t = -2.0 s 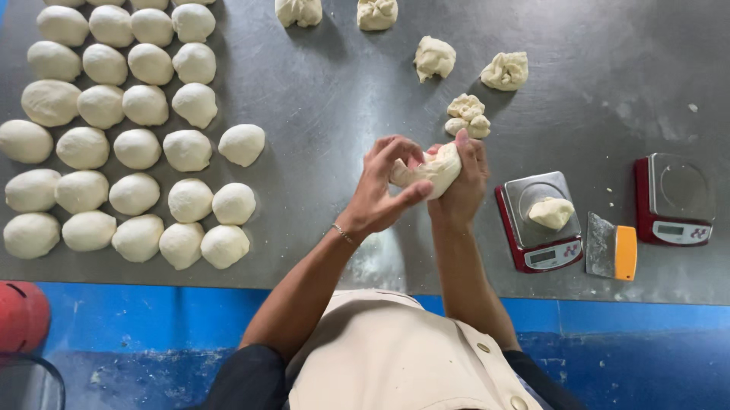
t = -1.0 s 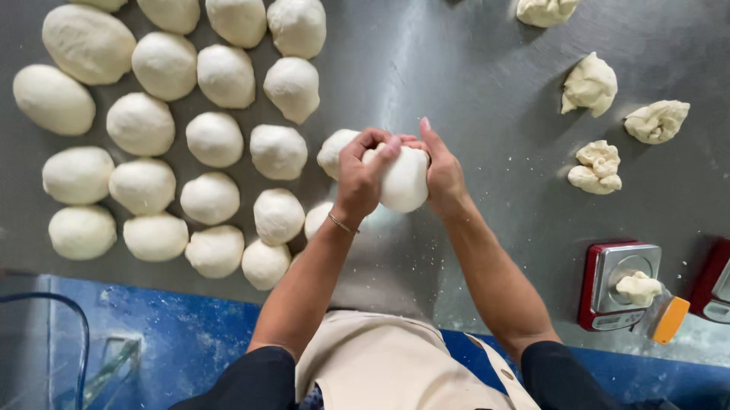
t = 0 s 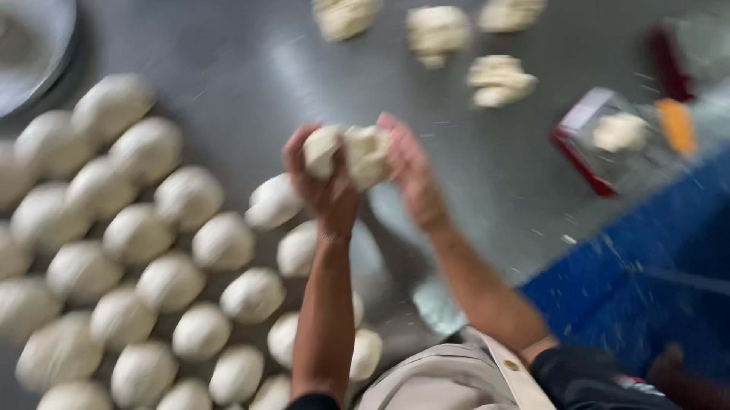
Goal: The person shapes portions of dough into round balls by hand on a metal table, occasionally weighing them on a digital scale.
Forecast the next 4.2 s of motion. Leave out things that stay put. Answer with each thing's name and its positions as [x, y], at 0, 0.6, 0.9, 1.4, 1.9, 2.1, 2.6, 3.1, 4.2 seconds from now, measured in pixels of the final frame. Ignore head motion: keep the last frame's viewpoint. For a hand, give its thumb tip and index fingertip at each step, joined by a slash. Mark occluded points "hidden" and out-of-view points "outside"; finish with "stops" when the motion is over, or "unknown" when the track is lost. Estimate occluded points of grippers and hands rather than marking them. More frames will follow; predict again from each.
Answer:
dough portion: [348, 155] [565, 340] [647, 364] outside outside [673, 409] [665, 385] [578, 374] [149, 143]
left hand: [342, 143]/[322, 130] [558, 315]/[537, 298] [635, 327]/[618, 310] outside/[674, 387] [652, 333]/[621, 347] [647, 385]/[635, 366] [607, 312]/[600, 314] [518, 317]/[516, 312] [151, 131]/[145, 134]
right hand: [392, 152]/[381, 129] [577, 310]/[543, 320] [655, 367]/[617, 332] [617, 388]/[603, 382] [652, 409]/[639, 374] [618, 364]/[611, 354] [629, 371]/[615, 341] [539, 316]/[517, 314] [404, 111]/[433, 78]

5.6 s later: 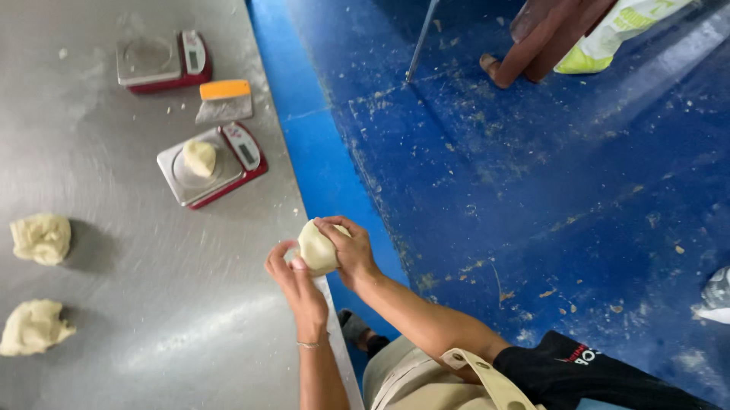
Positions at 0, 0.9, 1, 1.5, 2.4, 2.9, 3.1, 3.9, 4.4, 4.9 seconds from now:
dough portion: [321, 246] [438, 199] [435, 200] [466, 199] [484, 189] [470, 204] [484, 206] [512, 191] [494, 201] [501, 202]
left hand: [306, 254]/[296, 244] [475, 193]/[463, 178] [454, 177]/[445, 171] [449, 182]/[455, 182] [460, 178]/[468, 179] [446, 157]/[458, 174] [448, 162]/[471, 182] [516, 187]/[513, 179] [474, 154]/[482, 177] [505, 172]/[500, 177]
right hand: [320, 223]/[317, 229] [464, 164]/[452, 176] [471, 169]/[454, 175] [506, 166]/[486, 165] [524, 167]/[508, 166] [582, 168]/[523, 171] [552, 174]/[519, 175] [556, 170]/[531, 177] [580, 175]/[531, 173] [565, 155]/[529, 186]

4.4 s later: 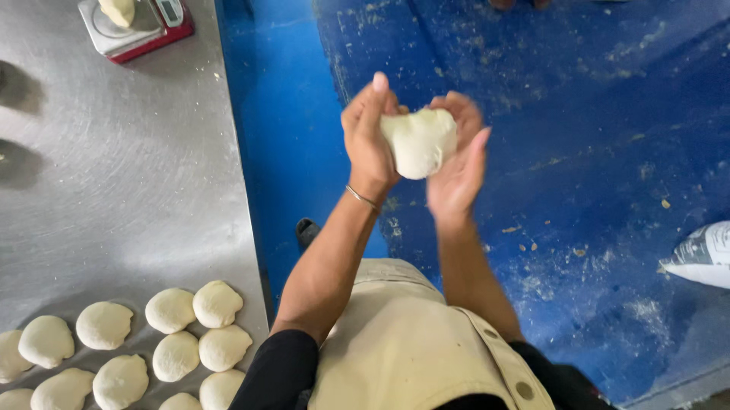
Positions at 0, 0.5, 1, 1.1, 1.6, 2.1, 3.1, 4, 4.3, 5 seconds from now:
dough portion: [419, 141] [427, 143] [433, 140] [431, 145] [446, 180] [405, 170] [238, 188] [197, 171] [199, 167] [214, 148]
left hand: [391, 84]/[401, 113] [423, 109]/[420, 115] [445, 127]/[437, 109] [438, 117]/[432, 107] [461, 212]/[443, 173] [377, 137]/[385, 148] [216, 187]/[204, 162] [152, 165]/[163, 149] [166, 167]/[174, 150] [217, 169]/[209, 164]
right hand: [499, 119]/[452, 112] [492, 93]/[450, 128] [473, 111]/[450, 130] [480, 110]/[448, 131] [490, 144]/[477, 164] [449, 133]/[416, 134] [246, 135]/[245, 148] [207, 191]/[190, 126] [221, 194]/[192, 156] [206, 167]/[216, 100]

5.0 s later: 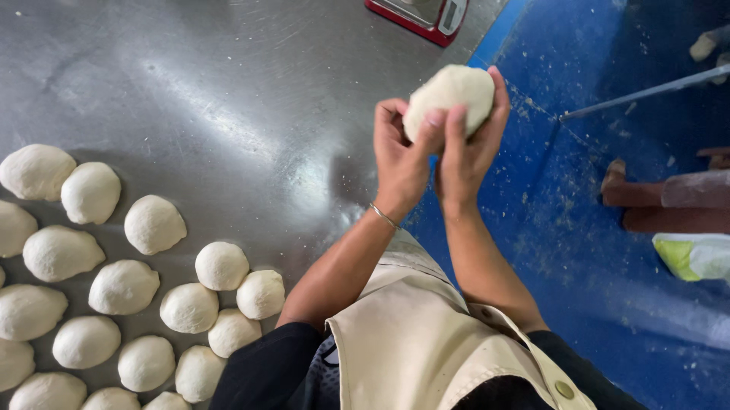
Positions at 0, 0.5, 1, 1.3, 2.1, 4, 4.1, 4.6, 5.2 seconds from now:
dough portion: [451, 102] [430, 123] [444, 127] [429, 126] [328, 103] outside outside stops
dough portion: hidden hidden hidden hidden hidden [212, 86] [193, 103] [315, 99] [359, 62]
left hand: [431, 118]/[411, 110] [418, 81]/[412, 96] [456, 105]/[445, 103] [401, 73]/[403, 106] [281, 97]/[330, 94] [37, 96]/[11, 87] [119, 110]/[67, 81] [271, 94]/[302, 96] [311, 32]/[331, 45]
right hand: [458, 110]/[490, 74] [501, 83]/[457, 95] [490, 75]/[456, 114] [493, 101]/[452, 95] [389, 56]/[365, 72] [216, 70]/[220, 60] [192, 80]/[204, 79] [316, 57]/[321, 67] [503, 52]/[448, 32]

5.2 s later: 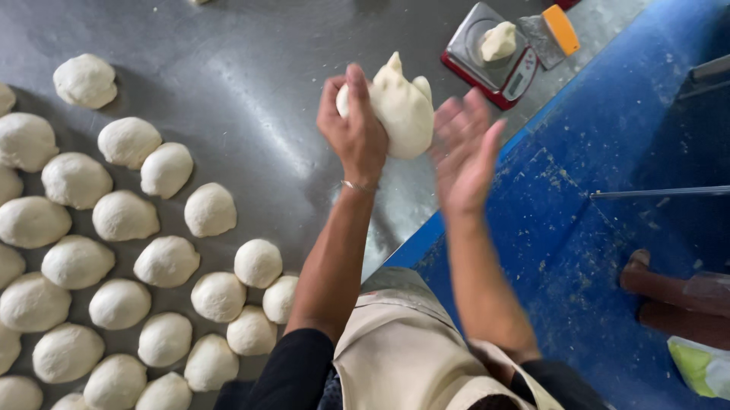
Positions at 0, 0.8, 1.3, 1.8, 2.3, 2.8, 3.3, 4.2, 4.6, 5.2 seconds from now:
dough portion: [394, 110] [446, 136] [422, 130] [356, 151] [152, 132] [108, 99] [61, 63] [61, 63] [61, 63] hidden
dough portion: [163, 12] [163, 12] [163, 12] [163, 12] [163, 12] [182, 18] [164, 27] [456, 125] [590, 202] [603, 283]
left hand: [363, 80]/[375, 93] [400, 101]/[401, 96] [373, 101]/[369, 99] [350, 171]/[319, 139] [101, 134]/[107, 117] [141, 98]/[103, 98] [175, 87]/[105, 68] [425, 82]/[423, 81] [488, 164]/[503, 157] [569, 221]/[553, 218]
right hand: [509, 129]/[469, 104] [479, 146]/[433, 121] [476, 97]/[435, 106] [368, 111]/[363, 129] [256, 86]/[262, 50] [256, 52]/outside [240, 24]/[238, 24] [493, 101]/[464, 144] [593, 167]/[573, 168] [600, 261]/[570, 235]

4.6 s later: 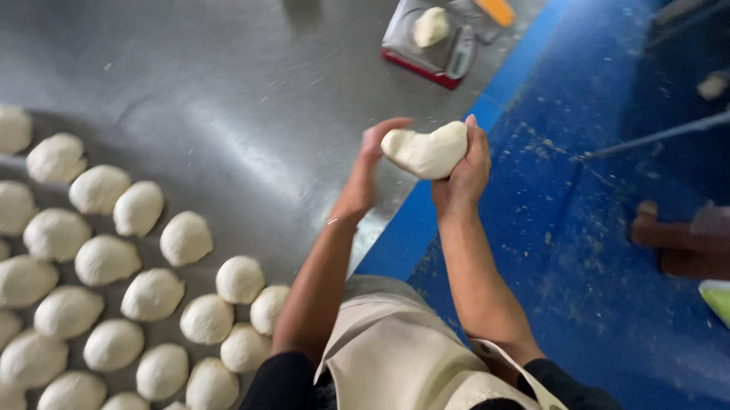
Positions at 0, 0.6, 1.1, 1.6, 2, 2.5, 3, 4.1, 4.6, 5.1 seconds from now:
dough portion: [428, 150] [444, 216] [377, 191] [253, 192] [171, 164] [106, 174] hidden hidden outside outside
dough portion: outside outside outside outside outside outside outside [116, 111] [223, 126] [223, 172]
left hand: [367, 138]/[391, 129] [451, 175]/[444, 175] [379, 149]/[374, 146] [273, 165]/[271, 144] [185, 158]/[187, 160] [97, 173]/[130, 160] unknown
right hand: [479, 120]/[464, 125] [498, 208]/[467, 189] [473, 199]/[443, 180] [327, 132]/[312, 144] [209, 125]/[202, 133] [200, 88]/[198, 72] [270, 26]/outside [221, 48]/[193, 69] [283, 72]/[281, 83] [272, 120]/[249, 122]

